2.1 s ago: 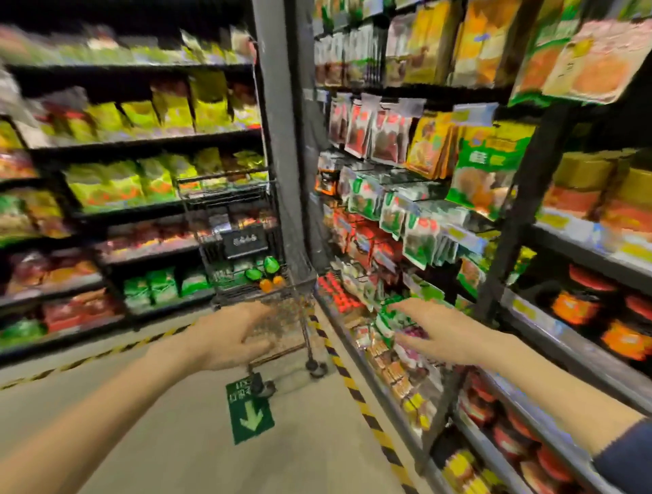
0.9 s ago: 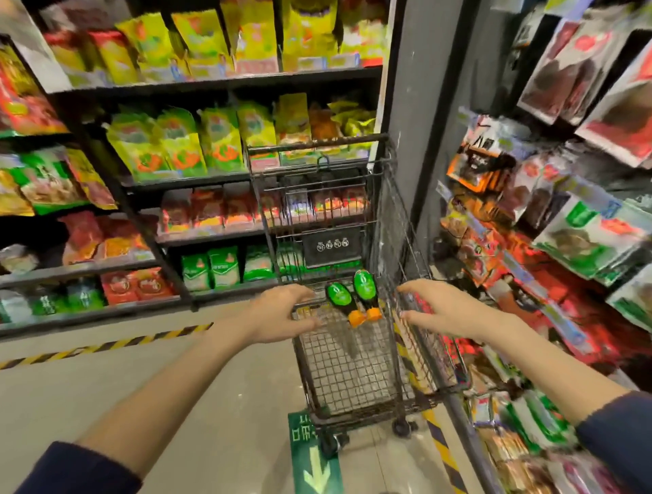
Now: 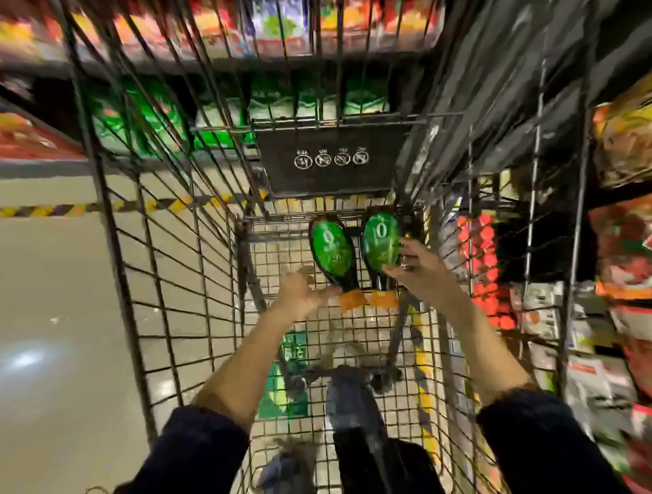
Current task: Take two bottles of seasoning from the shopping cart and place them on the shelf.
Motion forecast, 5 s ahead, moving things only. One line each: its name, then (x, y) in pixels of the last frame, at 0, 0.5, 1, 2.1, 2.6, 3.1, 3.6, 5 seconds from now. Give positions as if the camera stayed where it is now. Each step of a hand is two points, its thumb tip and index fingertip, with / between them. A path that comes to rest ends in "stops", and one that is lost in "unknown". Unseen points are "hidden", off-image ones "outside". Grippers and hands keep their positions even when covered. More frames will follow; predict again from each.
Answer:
green-label oyster sauce bottle with orange cap: (333, 255) (334, 255) (326, 256) (289, 340) hidden hidden hidden hidden
green-label oyster sauce bottle with orange cap: (381, 250) (383, 249) (384, 251) (534, 438) hidden hidden hidden hidden
left hand: (342, 288)/(312, 278) (361, 273)/(333, 274) (346, 284)/(330, 271) (275, 487)/(269, 402) unknown
right hand: (382, 267)/(393, 241) (376, 270)/(396, 243) (373, 280)/(385, 269) outside/(470, 398) unknown

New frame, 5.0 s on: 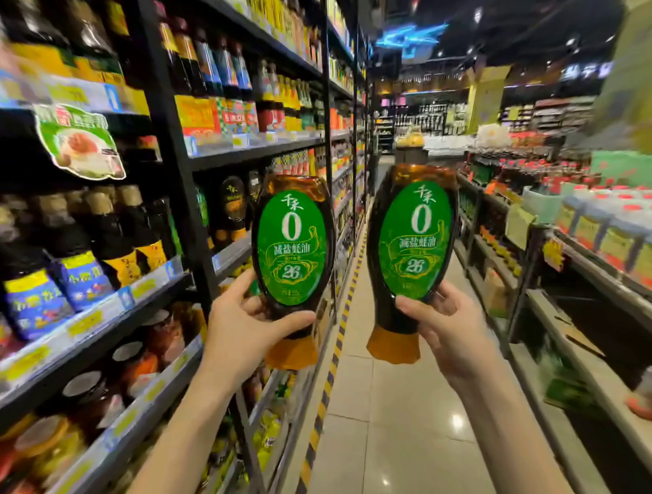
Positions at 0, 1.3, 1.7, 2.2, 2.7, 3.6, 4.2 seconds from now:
green-label oyster sauce bottle with orange cap: (292, 259) (230, 199) (211, 214) (209, 215) (201, 219) (182, 237) (180, 234)
green-label oyster sauce bottle with orange cap: (413, 250) (269, 178) (244, 187) (218, 215) (211, 218) (215, 216) (209, 219)
left hand: (314, 322)/(283, 265) (241, 219)/(216, 198) (230, 229)/(197, 222) (229, 232)/(203, 220) (226, 233)/(195, 226) (207, 248)/(170, 248) (201, 243)/(164, 248)
right hand: (388, 313)/(397, 273) (259, 211)/(256, 196) (248, 207)/(234, 205) (227, 234)/(218, 219) (219, 234)/(208, 218) (221, 232)/(213, 214) (218, 233)/(203, 220)

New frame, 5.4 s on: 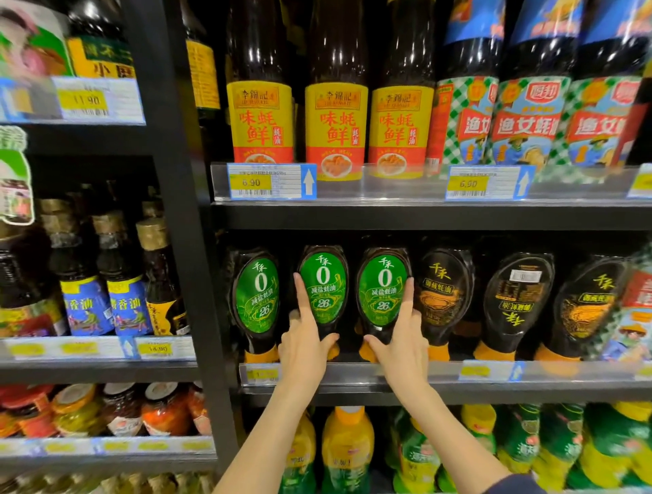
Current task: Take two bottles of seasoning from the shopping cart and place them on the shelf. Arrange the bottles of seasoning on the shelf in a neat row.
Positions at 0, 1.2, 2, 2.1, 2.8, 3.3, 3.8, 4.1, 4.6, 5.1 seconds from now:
yellow-lid jar with yellow-green label: hidden hidden outside outside outside outside outside outside (1, 286) (7, 285)
left hand: (340, 329)/(293, 275) (330, 346)/(304, 299) outside outside outside outside outside outside outside outside
right hand: (365, 331)/(418, 280) (358, 352)/(390, 303) outside/(88, 487) outside/(3, 490) outside outside outside outside outside/(3, 253) outside

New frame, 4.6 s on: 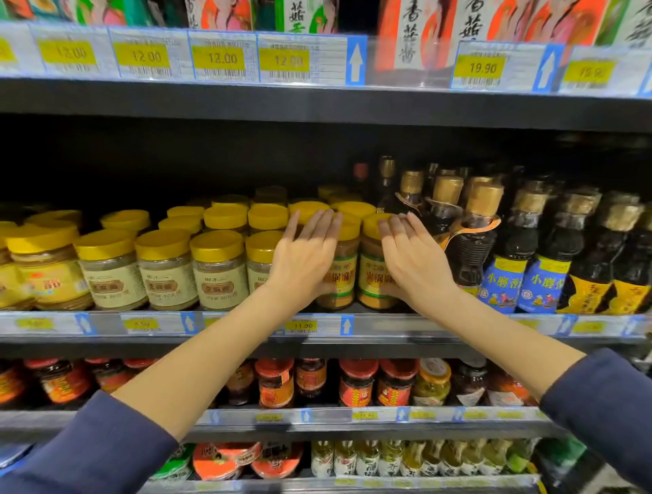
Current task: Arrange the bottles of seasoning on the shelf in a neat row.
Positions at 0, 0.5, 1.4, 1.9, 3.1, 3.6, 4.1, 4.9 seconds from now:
yellow-lid jar with pale label: (220, 270) (220, 270) (236, 270) (242, 268) (284, 265) stops
yellow-lid jar with pale label: (265, 267) (265, 267) (282, 270) (286, 267) (319, 266) stops
yellow-lid jar with pale label: (111, 270) (111, 270) (111, 270) (111, 270) (175, 270) (192, 268) (198, 263) (256, 257)
yellow-lid jar with pale label: (167, 270) (167, 270) (167, 270) (167, 270) (232, 271) (245, 271) (256, 267) (316, 262)
left hand: (337, 283)/(339, 207) (272, 293)/(272, 228) (214, 292)/(220, 234) (223, 283)/(227, 224) (102, 303)/(109, 238) (107, 310)/(118, 248) (90, 302)/(93, 235) outside
right hand: (392, 300)/(399, 230) (347, 302)/(347, 228) (290, 317)/(290, 255) (286, 301)/(285, 242) (180, 305)/(172, 248) (188, 295)/(177, 254) (185, 300)/(176, 248) (68, 308)/(65, 232)

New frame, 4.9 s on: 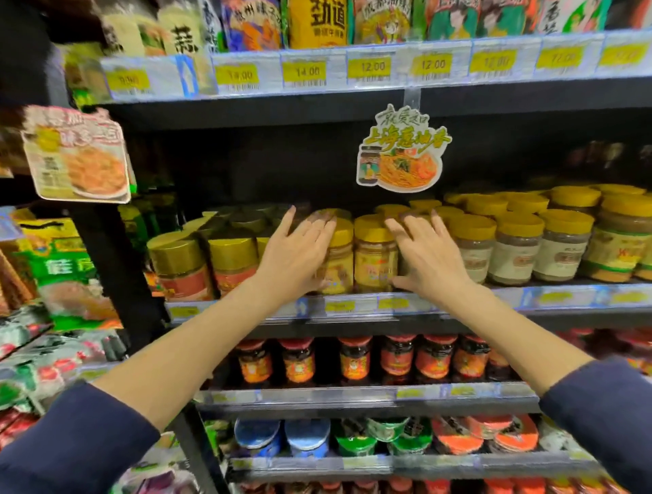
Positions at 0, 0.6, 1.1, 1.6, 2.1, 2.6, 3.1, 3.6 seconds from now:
yellow-lid jar with yellow label: (334, 257) (336, 256) (337, 250) (336, 253) (319, 248) stops
gold-lid jar with red label: (234, 266) (234, 266) (234, 266) (234, 266) (234, 266) (241, 269) (245, 268) (248, 267)
gold-lid jar with cream label: (271, 255) (271, 255) (271, 255) (271, 255) (271, 255) (281, 268) stops
left hand: (317, 292)/(320, 223) (318, 300)/(315, 238) (336, 268)/(334, 212) (315, 293)/(312, 224) (241, 284)/(238, 211) (238, 286)/(240, 220) (242, 284)/(245, 223) (241, 276)/(245, 224)
right hand: (398, 290)/(397, 222) (384, 288)/(384, 226) (390, 291)/(389, 231) (366, 272)/(366, 210) (305, 287)/(305, 223) (293, 293)/(288, 233) (295, 291)/(291, 235) (295, 291)/(293, 235)

